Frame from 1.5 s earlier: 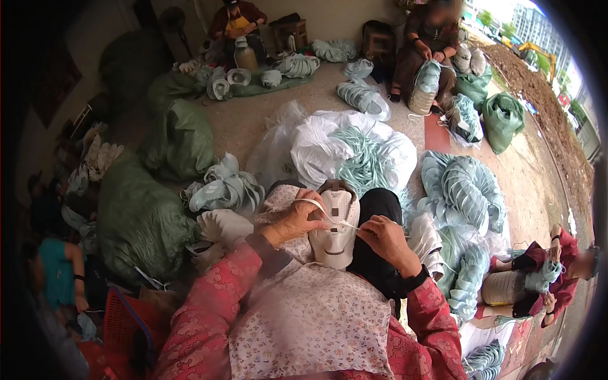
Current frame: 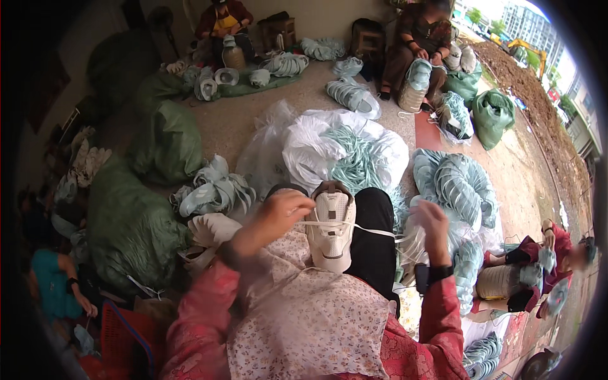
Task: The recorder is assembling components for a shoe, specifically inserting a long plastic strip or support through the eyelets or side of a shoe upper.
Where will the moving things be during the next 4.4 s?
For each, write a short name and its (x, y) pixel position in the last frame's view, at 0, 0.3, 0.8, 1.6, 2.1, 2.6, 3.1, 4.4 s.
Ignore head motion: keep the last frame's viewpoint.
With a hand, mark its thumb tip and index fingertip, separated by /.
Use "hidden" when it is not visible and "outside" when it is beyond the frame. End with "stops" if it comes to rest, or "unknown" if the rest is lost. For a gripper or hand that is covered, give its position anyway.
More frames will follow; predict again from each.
white flat shoelace: (340, 224) (342, 223) (344, 224) (349, 226) (340, 219) (326, 222) stops
left hand: (299, 210)/(302, 204) (342, 214)/(344, 208) (346, 219)/(346, 215) (346, 222)/(346, 217) (255, 133)/(254, 134) (275, 228)/(275, 222) (322, 213)/(319, 198) (306, 248)/(307, 257)
right hand: (423, 206)/(419, 203) (361, 224)/(360, 221) (356, 222)/(355, 226) (356, 225)/(356, 212) (354, 220)/(356, 212) (356, 219)/(353, 215) (360, 228)/(356, 221) (342, 211)/(345, 206)

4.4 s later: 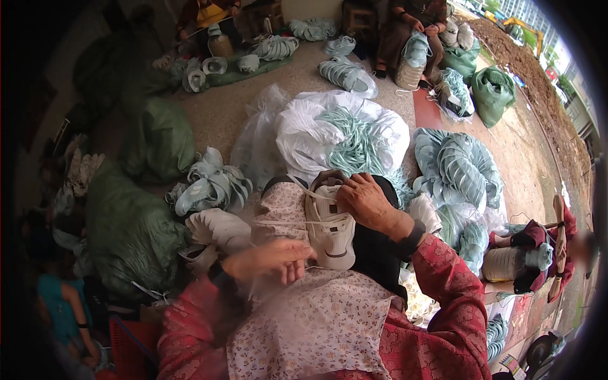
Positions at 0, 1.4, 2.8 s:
left hand: (305, 247)/(307, 255) (182, 197)/(192, 195) (315, 219)/(308, 224)
right hand: (341, 203)/(344, 198) (412, 230)/(414, 228) (354, 197)/(356, 184)

